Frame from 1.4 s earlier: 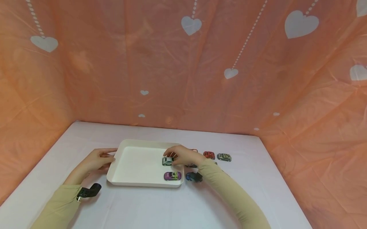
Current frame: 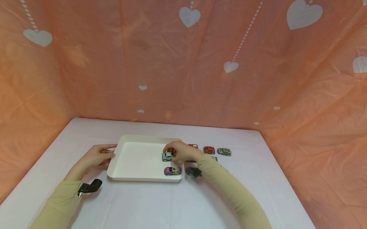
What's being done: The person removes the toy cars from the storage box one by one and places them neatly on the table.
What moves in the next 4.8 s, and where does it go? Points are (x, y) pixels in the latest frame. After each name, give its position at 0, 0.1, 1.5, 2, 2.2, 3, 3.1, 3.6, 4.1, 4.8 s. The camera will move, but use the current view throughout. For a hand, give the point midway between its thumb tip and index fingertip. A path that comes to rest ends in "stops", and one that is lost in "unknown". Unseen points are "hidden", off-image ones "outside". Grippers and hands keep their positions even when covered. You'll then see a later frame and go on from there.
mint green toy car: (168, 156) (168, 156) (209, 149) (223, 153) (224, 156) (227, 161) stops
right hand: (165, 157) (166, 156) (205, 149) (218, 156) (220, 158) (226, 161) (226, 161) (226, 162) (226, 160) (206, 148)

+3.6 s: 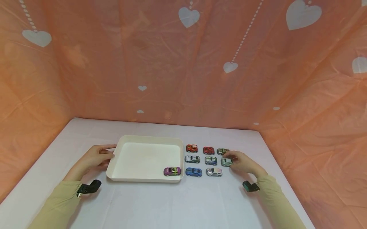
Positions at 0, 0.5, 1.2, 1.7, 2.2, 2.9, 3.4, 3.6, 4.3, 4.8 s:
right hand: (226, 163) (226, 161) (206, 148) (185, 149) (173, 157) (167, 166) (168, 170) stops

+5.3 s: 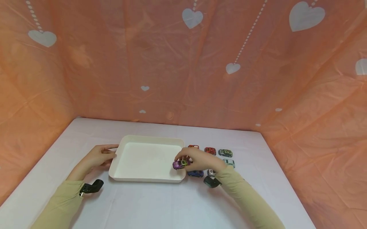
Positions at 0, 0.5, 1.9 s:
purple and yellow toy car: (181, 163) (201, 164) (235, 173)
right hand: (178, 165) (197, 166) (232, 174)

